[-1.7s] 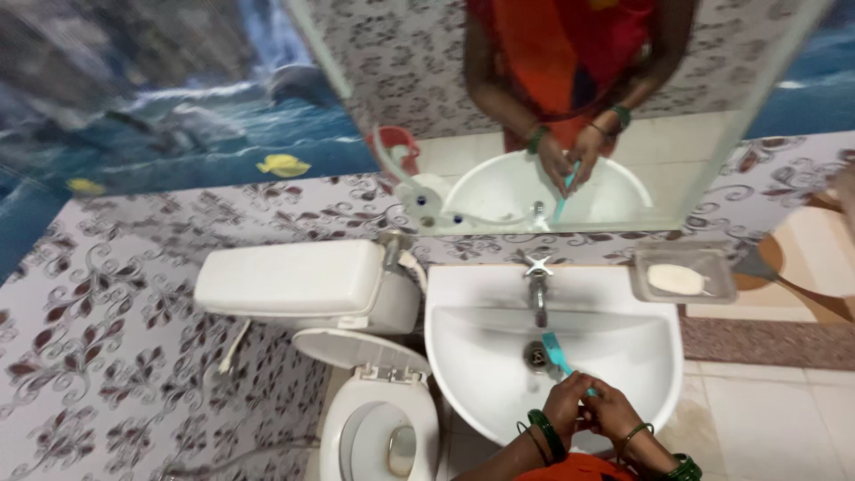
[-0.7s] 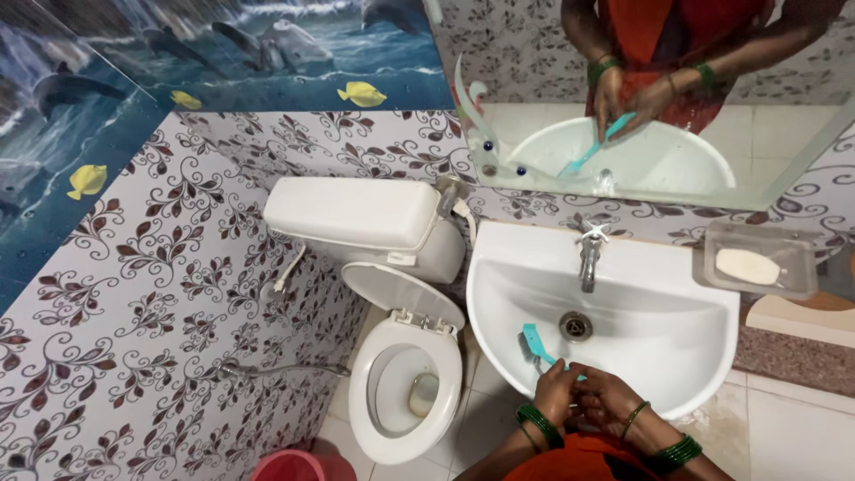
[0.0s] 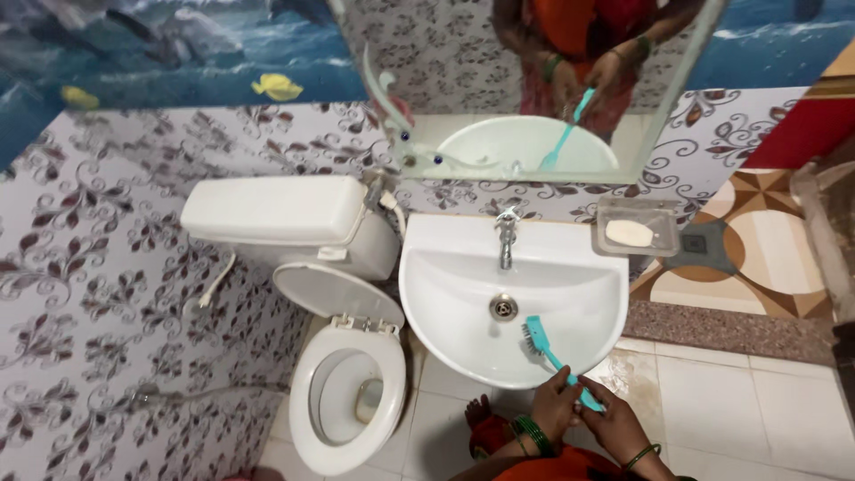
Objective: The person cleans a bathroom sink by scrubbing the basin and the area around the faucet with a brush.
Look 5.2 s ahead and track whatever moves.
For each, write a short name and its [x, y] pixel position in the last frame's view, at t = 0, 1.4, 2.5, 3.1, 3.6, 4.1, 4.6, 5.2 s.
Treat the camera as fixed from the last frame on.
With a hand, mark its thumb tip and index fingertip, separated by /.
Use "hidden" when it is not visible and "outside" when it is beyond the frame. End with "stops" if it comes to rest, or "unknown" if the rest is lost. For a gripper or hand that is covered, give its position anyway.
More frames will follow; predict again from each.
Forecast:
turquoise scrub brush: [558, 365] [539, 324] [505, 294] [496, 315] [474, 320] [482, 336] [484, 304] [563, 321]
left hand: [578, 386]/[569, 368] [568, 364]/[545, 324] [509, 330]/[505, 298] [509, 329]/[503, 306] [506, 353]/[481, 321] [511, 353]/[492, 326] [510, 344]/[488, 308] [522, 346]/[503, 315]
right hand: [580, 406]/[579, 377] [560, 344]/[561, 332] [516, 311]/[514, 299] [520, 318]/[508, 313] [500, 325]/[488, 317] [511, 332]/[499, 330] [505, 315]/[493, 301] [570, 335]/[574, 321]

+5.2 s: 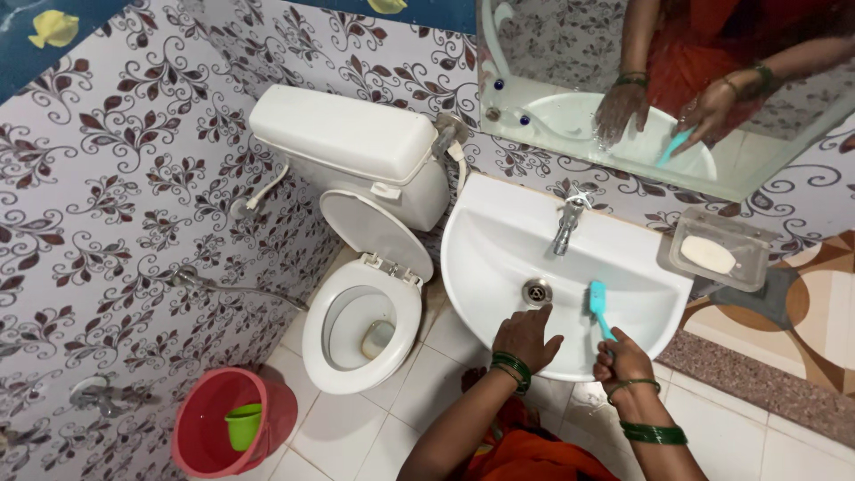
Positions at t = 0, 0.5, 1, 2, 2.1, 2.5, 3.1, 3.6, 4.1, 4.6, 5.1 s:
turquoise scrub brush: [605, 326] [534, 316] [587, 298] [664, 289] [658, 287] [603, 273] [617, 274] [591, 250] [589, 253] [650, 250] [643, 256]
left hand: [559, 340]/[547, 304] [541, 324]/[547, 311] [557, 328]/[553, 318] [578, 340]/[579, 312] [579, 342]/[580, 315] [575, 340]/[576, 314] [571, 343]/[569, 323] [557, 334]/[563, 318] [563, 336]/[565, 325] [572, 324]/[577, 312] [565, 326]/[567, 315]
right hand: [611, 342]/[617, 329] [557, 326]/[544, 320] [593, 338]/[595, 316] [651, 326]/[666, 305] [642, 323]/[659, 302] [600, 312]/[607, 288] [616, 307]/[623, 286] [594, 285]/[599, 263] [587, 291]/[594, 272] [633, 289]/[651, 274] [624, 300]/[649, 277]

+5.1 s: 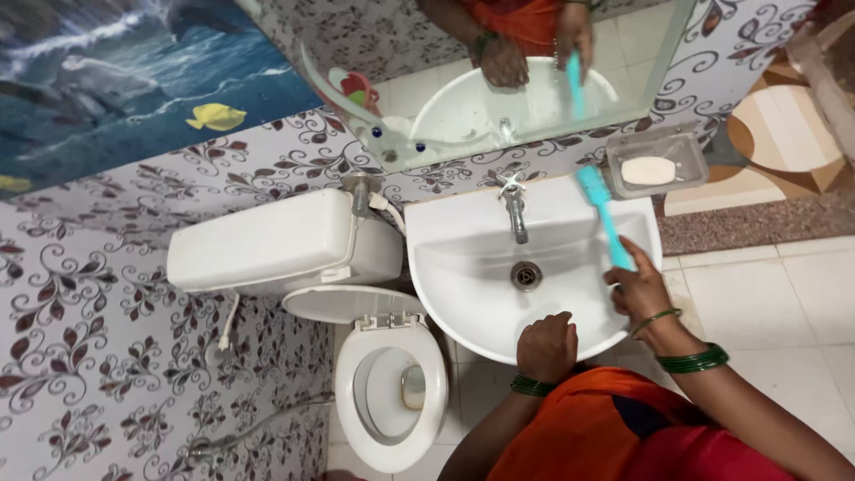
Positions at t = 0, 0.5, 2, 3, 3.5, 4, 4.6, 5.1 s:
turquoise scrub brush: [608, 224] [598, 229] [443, 248] [530, 264] [584, 262] [534, 297] [628, 271] [543, 318]
left hand: [574, 328]/[569, 316] [584, 329]/[576, 317] [563, 333]/[555, 326] [566, 335]/[562, 316] [568, 323]/[565, 305] [559, 311]/[546, 301] [629, 286]/[634, 278] [575, 324]/[568, 309]
right hand: [613, 277]/[623, 240] [613, 268]/[609, 241] [467, 267]/[458, 247] [564, 285]/[557, 268] [617, 281]/[608, 271] [554, 299]/[540, 299] [627, 285]/[626, 263] [573, 309]/[561, 304]

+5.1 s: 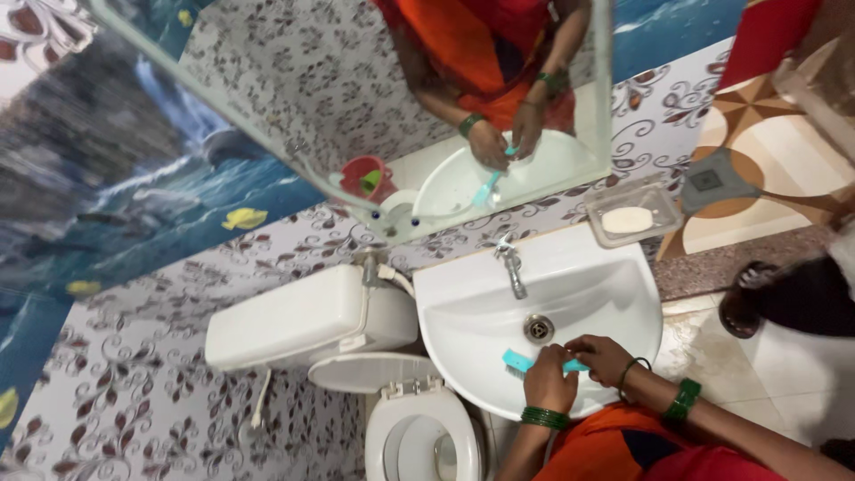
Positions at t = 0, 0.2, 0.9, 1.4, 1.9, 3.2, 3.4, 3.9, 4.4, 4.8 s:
turquoise scrub brush: [546, 366] [543, 362] [594, 342] [554, 362] [605, 336] [603, 327] [575, 342] [558, 371] [616, 335] [549, 372]
left hand: [575, 370]/[566, 355] [567, 367]/[560, 352] [611, 350]/[607, 344] [579, 370]/[576, 358] [622, 347]/[621, 336] [618, 340]/[620, 327] [600, 347]/[599, 338] [579, 374]/[579, 366] [643, 346]/[636, 338] [574, 379]/[569, 368]
right hand: [578, 356]/[567, 351] [570, 355]/[563, 344] [626, 370]/[612, 344] [584, 370]/[580, 356] [632, 343]/[627, 340] [620, 340]/[624, 334] [595, 345]/[601, 341] [582, 378]/[576, 364] [648, 344]/[644, 339] [573, 382]/[567, 369]

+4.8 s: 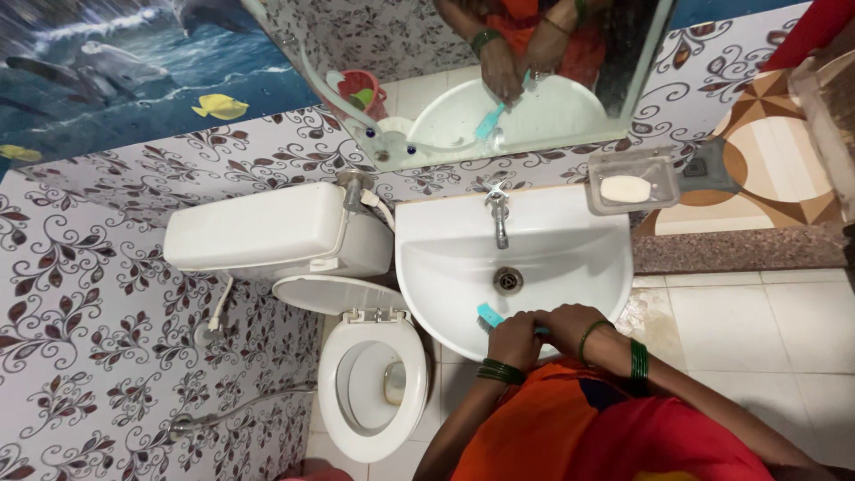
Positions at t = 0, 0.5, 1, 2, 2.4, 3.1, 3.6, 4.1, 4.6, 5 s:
turquoise scrub brush: [517, 325] [563, 303] [545, 279] [597, 272] [585, 300] [488, 306] [487, 283] [563, 268] [555, 280] [575, 273]
left hand: [539, 333]/[536, 323] [589, 312]/[587, 299] [565, 285]/[564, 278] [611, 282]/[616, 269] [604, 311]/[601, 303] [523, 310]/[511, 305] [503, 290]/[501, 282] [576, 283]/[577, 270] [565, 297]/[572, 287] [584, 294]/[586, 272]
right hand: [540, 336]/[535, 324] [586, 309]/[578, 299] [577, 285]/[567, 275] [624, 284]/[623, 281] [616, 307]/[608, 304] [521, 307]/[514, 300] [511, 290]/[502, 282] [583, 279]/[576, 270] [561, 296]/[562, 284] [584, 305]/[583, 277]

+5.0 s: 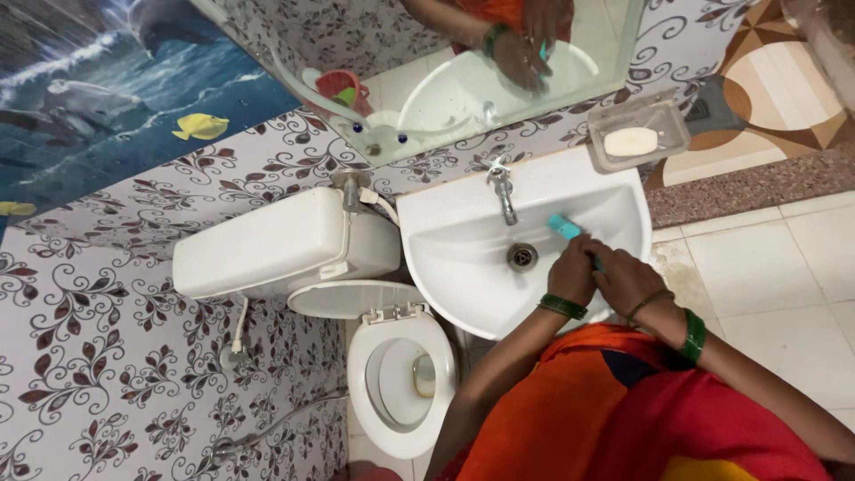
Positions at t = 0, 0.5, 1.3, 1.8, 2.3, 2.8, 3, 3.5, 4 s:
turquoise scrub brush: [581, 244] [582, 228] [598, 217] [661, 203] [650, 253] [629, 249] [596, 256] [488, 277] [572, 252]
left hand: [594, 264]/[593, 241] [595, 255]/[600, 229] [620, 232]/[621, 228] [674, 213]/[680, 205] [677, 262]/[675, 258] [653, 264]/[648, 245] [615, 268]/[614, 263] [505, 281]/[498, 278] [589, 261]/[584, 258]
right hand: [596, 276]/[590, 248] [601, 279]/[602, 243] [635, 253]/[626, 220] [691, 240]/[687, 207] [706, 276]/[684, 253] [662, 263]/[658, 259] [626, 269]/[618, 266] [517, 287]/[508, 273] [599, 265]/[594, 261]

